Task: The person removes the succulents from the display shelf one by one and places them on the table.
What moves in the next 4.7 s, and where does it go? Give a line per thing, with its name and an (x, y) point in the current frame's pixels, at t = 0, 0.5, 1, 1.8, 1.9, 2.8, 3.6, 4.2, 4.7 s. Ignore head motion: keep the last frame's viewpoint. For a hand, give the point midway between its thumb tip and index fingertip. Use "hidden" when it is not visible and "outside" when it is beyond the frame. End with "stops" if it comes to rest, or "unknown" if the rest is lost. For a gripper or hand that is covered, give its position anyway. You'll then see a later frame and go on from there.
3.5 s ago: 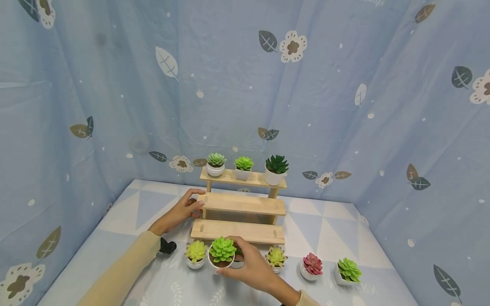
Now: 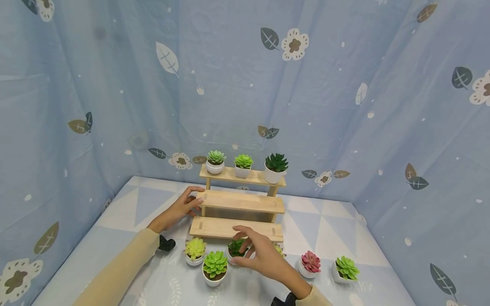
large dark green succulent in round white pot: (276, 168) (276, 168) (276, 168) (276, 168) (276, 168) (275, 167) (276, 169) (274, 173) (272, 178)
right hand: (229, 243) (247, 216) (259, 202) (276, 183) (277, 181) (277, 168) (273, 168) (273, 172) (271, 178)

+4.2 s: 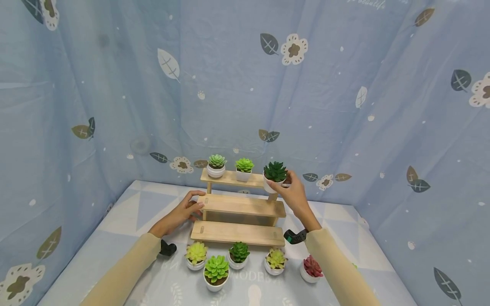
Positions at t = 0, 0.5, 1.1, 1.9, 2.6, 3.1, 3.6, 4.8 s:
large dark green succulent in round white pot: (275, 176) (273, 182) (272, 191) (269, 208) (267, 222) (262, 235) (259, 246) (253, 271)
right hand: (273, 175) (272, 181) (270, 192) (268, 207) (265, 220) (260, 233) (257, 244) (250, 267)

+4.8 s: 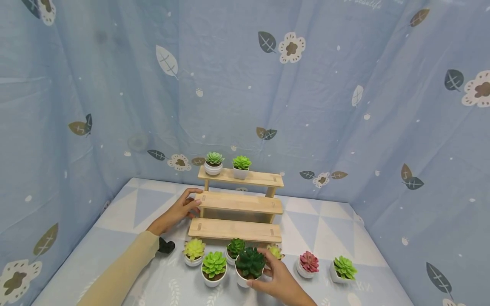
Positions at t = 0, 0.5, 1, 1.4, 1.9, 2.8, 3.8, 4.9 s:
right hand: (248, 263) (248, 267) (249, 270) (249, 270) (251, 268) (264, 231) (256, 193) (246, 173)

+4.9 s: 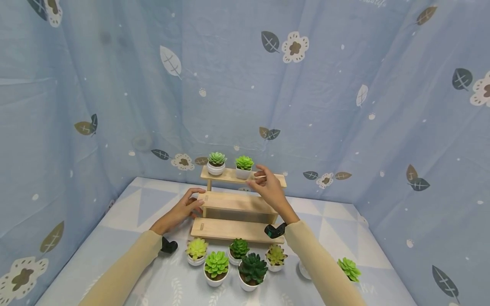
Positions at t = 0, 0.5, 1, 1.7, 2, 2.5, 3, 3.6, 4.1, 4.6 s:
bright green succulent in square white pot: (243, 167) (243, 167) (244, 167) (244, 168) (245, 168) (250, 169) (254, 175) (261, 184) (265, 194) (271, 204)
right hand: (249, 173) (247, 167) (245, 164) (244, 165) (244, 165) (250, 167) (253, 174) (260, 184) (263, 194) (270, 203)

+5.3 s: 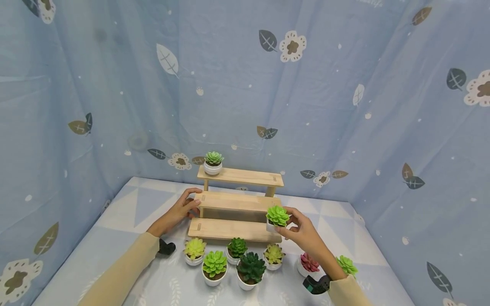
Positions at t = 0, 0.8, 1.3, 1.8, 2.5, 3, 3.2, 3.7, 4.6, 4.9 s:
bright green succulent in square white pot: (277, 219) (283, 238) (288, 250) (289, 258) (295, 268) (291, 278) (291, 279) (290, 280) (284, 278) (284, 278)
right hand: (275, 218) (282, 237) (286, 248) (287, 256) (293, 266) (288, 275) (289, 277) (288, 279) (291, 269) (293, 251)

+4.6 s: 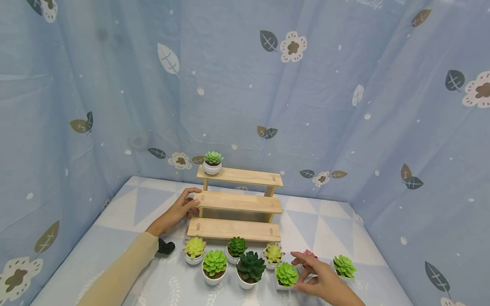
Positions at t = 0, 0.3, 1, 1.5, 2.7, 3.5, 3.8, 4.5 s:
right hand: (290, 268) (293, 250) (278, 214) (260, 196) (223, 172) (211, 165) stops

